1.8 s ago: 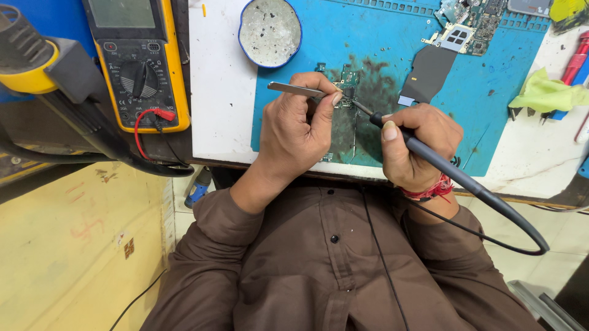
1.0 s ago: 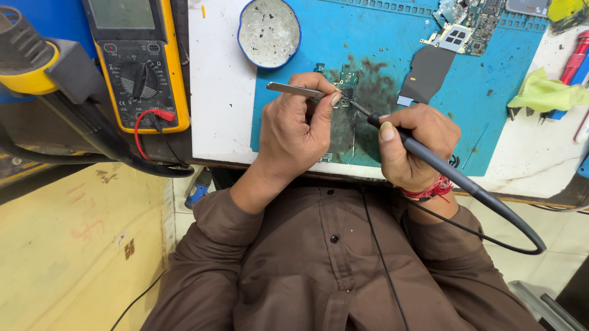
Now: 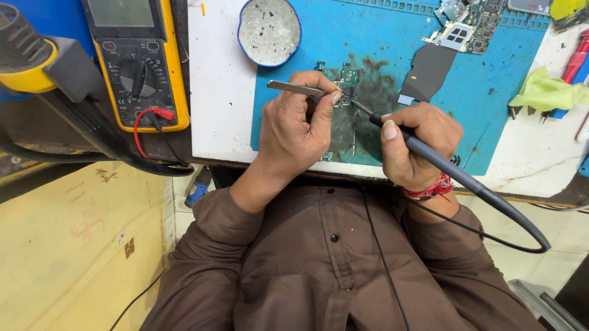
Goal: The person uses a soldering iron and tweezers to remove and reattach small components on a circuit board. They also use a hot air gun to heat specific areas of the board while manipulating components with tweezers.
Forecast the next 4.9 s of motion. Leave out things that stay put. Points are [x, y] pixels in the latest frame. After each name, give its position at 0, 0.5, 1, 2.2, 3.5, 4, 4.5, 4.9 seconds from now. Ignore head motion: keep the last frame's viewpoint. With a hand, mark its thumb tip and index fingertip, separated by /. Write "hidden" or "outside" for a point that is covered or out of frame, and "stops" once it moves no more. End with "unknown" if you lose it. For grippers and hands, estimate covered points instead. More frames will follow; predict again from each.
soldering iron with dark grey handle: [421, 149] [421, 148] [421, 149] [389, 127] [417, 162] [412, 162] stops
metal tweezers: [304, 90] [304, 90] [303, 90] [268, 88] [304, 117] stops
left hand: [336, 92]/[328, 88] [336, 92]/[329, 90] [336, 93]/[330, 89] [305, 86]/[294, 76] [334, 112]/[328, 109] stops
right hand: [387, 120]/[391, 123] [386, 119]/[392, 123] [387, 120]/[393, 123] [370, 107]/[374, 84] [389, 133]/[393, 133] [380, 131]/[385, 130] stops

